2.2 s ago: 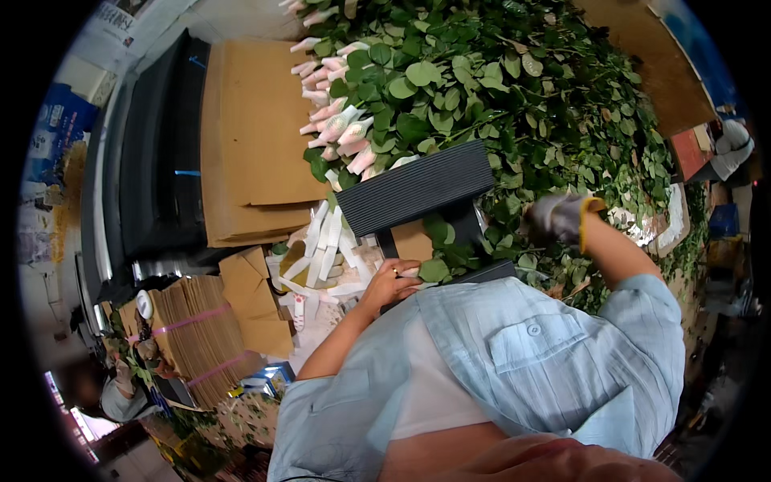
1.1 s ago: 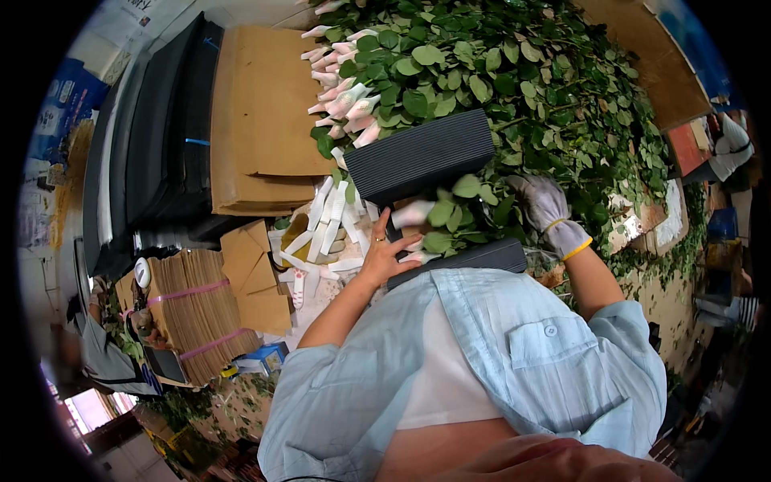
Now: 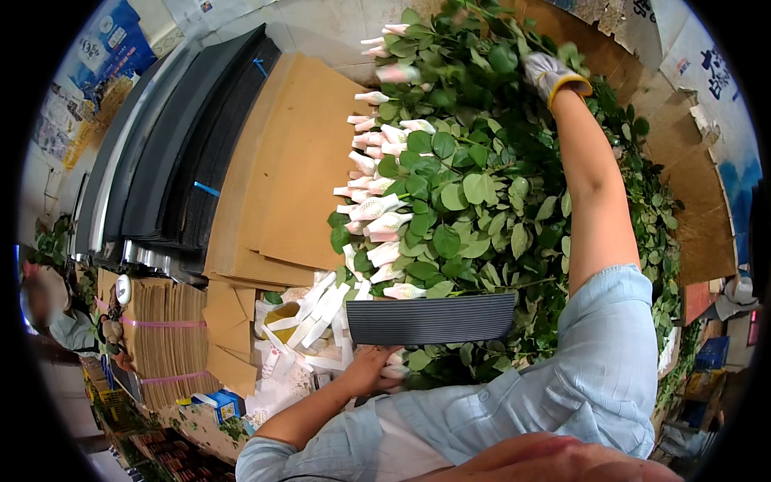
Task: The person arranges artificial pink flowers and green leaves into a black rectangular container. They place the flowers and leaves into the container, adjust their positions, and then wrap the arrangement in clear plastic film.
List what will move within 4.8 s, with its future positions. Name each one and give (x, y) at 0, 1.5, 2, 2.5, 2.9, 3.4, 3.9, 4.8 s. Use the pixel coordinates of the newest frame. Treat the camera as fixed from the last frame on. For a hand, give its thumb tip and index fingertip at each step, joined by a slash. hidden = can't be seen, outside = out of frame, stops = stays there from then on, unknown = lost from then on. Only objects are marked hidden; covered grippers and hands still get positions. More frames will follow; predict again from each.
pink rose with leafy stem: (398, 75) (358, 421) (409, 363) (417, 392) (422, 388) (425, 391) (426, 387) (431, 381)
left hand: (399, 382)/(402, 349) (402, 364)/(407, 338) (409, 373)/(411, 345) (393, 371)/(398, 343) (393, 430)/(398, 411) (331, 342)/(330, 339) (326, 366)/(323, 355) (350, 372)/(356, 363)
right hand: (529, 62)/(536, 68) (516, 374)/(507, 369) (444, 359)/(440, 327) (425, 379)/(409, 361) (419, 376)/(403, 359) (425, 379)/(413, 362) (442, 378)/(434, 362) (437, 376)/(435, 362)

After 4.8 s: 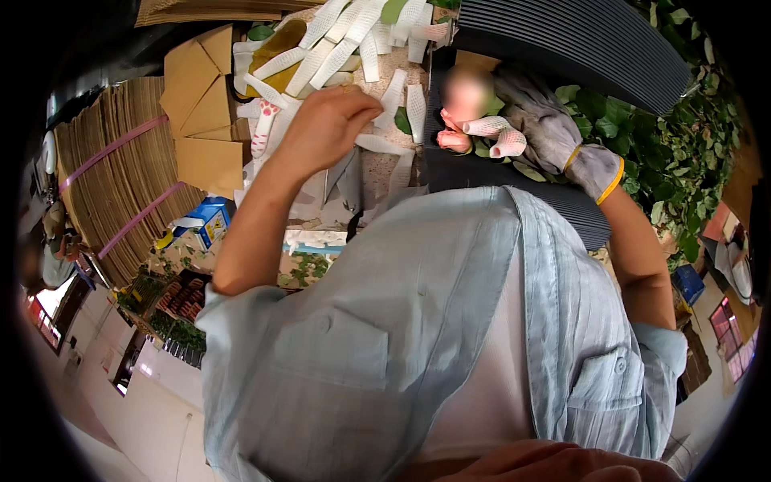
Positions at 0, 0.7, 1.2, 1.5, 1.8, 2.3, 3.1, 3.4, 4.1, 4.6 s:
pink rose with leafy stem: (508, 143) (514, 138) (502, 131) (499, 138) (570, 122) (562, 126) (471, 64) stops
left hand: (389, 118)/(398, 104) (473, 138)/(470, 121) (477, 156)/(483, 131) (463, 115)/(483, 82) (463, 130)/(478, 104) (465, 116)/(475, 103) (461, 108)/(480, 77) (413, 130)/(412, 100) (457, 149)/(468, 117) (458, 143)/(456, 119)
right hand: (508, 140)/(506, 119) (511, 138)/(510, 119) (521, 130)/(516, 120) (518, 140)/(514, 123) (574, 132)/(570, 97) (586, 118)/(562, 88) (543, 104)/(515, 77) (593, 172)/(572, 141) (515, 124)/(515, 117) (506, 114)/(507, 100)

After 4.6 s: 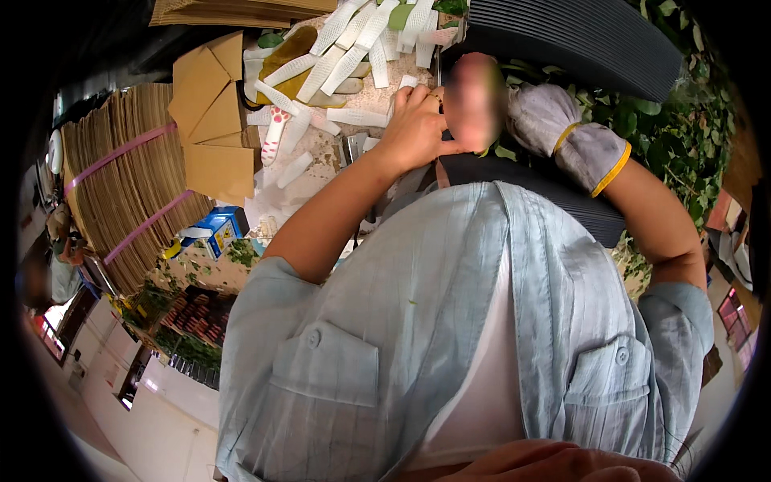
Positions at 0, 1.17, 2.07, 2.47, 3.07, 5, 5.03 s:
black corrugated sheet: hidden hidden (559, 13) outside (542, 51) (550, 19) (550, 19)
small brown cardboard piece: hidden (209, 172) (209, 172) (203, 179) (616, 186) (490, 93) (488, 97)
left hand: (467, 146)/(464, 123) (472, 112)/(467, 67) (477, 127)/(478, 84) (501, 144)/(517, 100) (488, 131)/(511, 90) (464, 120)/(476, 108) (463, 121)/(475, 109)

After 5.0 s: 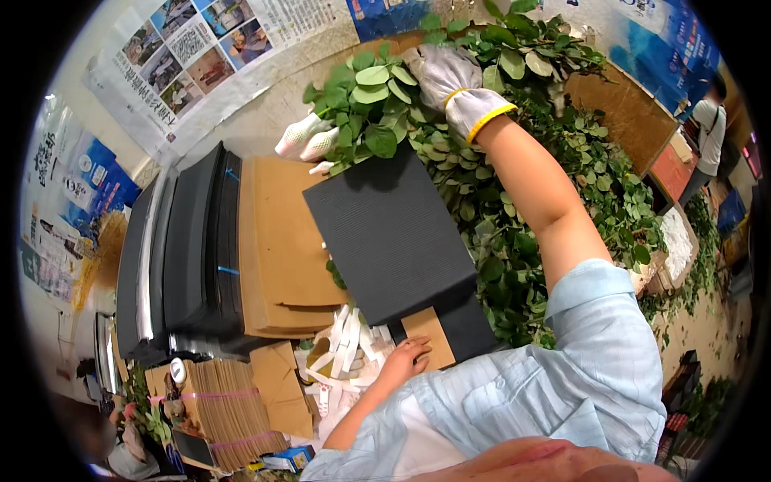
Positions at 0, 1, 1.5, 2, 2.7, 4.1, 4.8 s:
bunch of pink roses: (371, 105) (406, 191) (411, 192) (383, 134) (375, 115) hidden hidden
right hand: (433, 71)/(419, 52) (463, 188)/(446, 164) (463, 158)/(464, 156) (442, 103)/(436, 94) (426, 93)/(429, 90) (456, 68)/(452, 61) (498, 80)/(497, 77)

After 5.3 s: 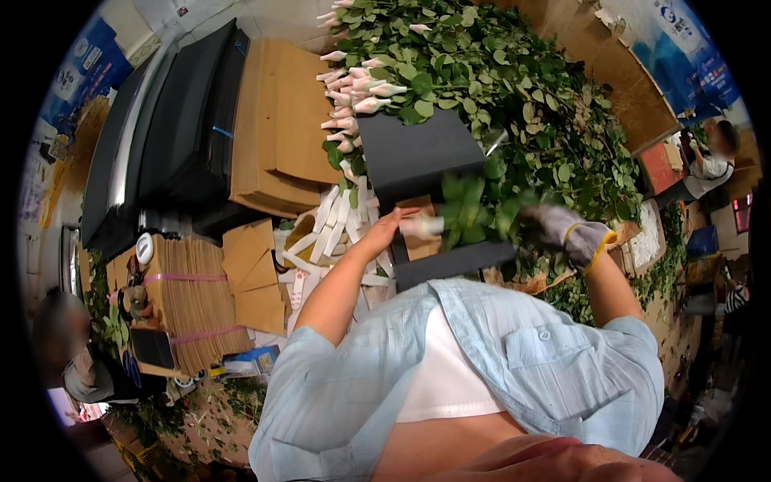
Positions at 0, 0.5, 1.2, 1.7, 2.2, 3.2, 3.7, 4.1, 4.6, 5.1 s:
pink rose with leafy stem: (422, 225) (417, 239) (409, 255) stops
pink rose with leafy stem: hidden hidden hidden hidden hidden (407, 151) (413, 244) stops
pink rose with leafy stem: hidden (378, 85) (378, 85) (378, 85) (378, 85) (378, 85) (431, 85) (412, 216) (412, 228) hidden
pink rose with leafy stem: hidden hidden hidden hidden hidden hidden (352, 107) (352, 106) (353, 106) (400, 228)
left hand: (403, 228)/(413, 224) (423, 259)/(415, 223) (405, 273)/(412, 251) (410, 273)/(413, 255) (410, 269)/(412, 253) (402, 263)/(406, 247) (407, 268)/(413, 238) (404, 264)/(407, 237) (409, 254)/(416, 230) (405, 250)/(402, 221)
right hand: (532, 208)/(524, 195) (475, 44)/(476, 47) (461, 36)/(465, 32) (457, 14)/(454, 1) (503, 38)/(495, 25) (527, 174)/(516, 156) (505, 102)/(507, 100) (511, 198)/(494, 193) (464, 84)/(463, 83) (514, 192)/(507, 182)

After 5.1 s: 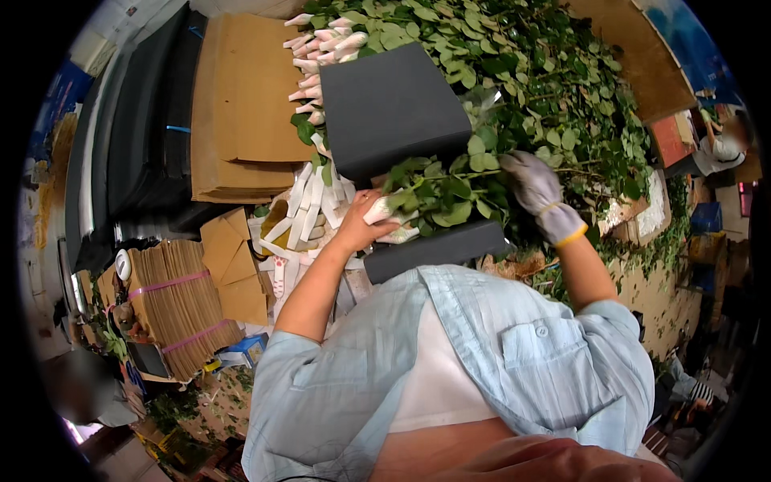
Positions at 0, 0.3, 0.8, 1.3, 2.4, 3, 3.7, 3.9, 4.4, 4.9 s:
pink rose with leafy stem: (383, 208) (380, 213) (392, 208) (391, 201) (397, 194) (397, 191) (397, 187) (395, 185) (378, 192) hidden
pink rose with leafy stem: hidden hidden hidden (447, 54) hidden (392, 220) (428, 231) (421, 228) (413, 229) (408, 232)
left hand: (392, 229)/(388, 196) (390, 233)/(386, 198) (391, 232)/(390, 198) (389, 228)/(388, 192) (397, 221)/(398, 204) (394, 202)/(389, 173) (339, 200)/(341, 199) (378, 189)/(375, 188) (350, 201)/(346, 200) (397, 204)/(397, 201)
right hand: (516, 166)/(508, 155) (530, 148)/(520, 138) (491, 111)/(480, 99) (594, 127)/(588, 110) outside (430, 205)/(413, 190) (453, 219)/(433, 207) (445, 214)/(428, 203) (435, 214)/(417, 207) (435, 215)/(417, 206)

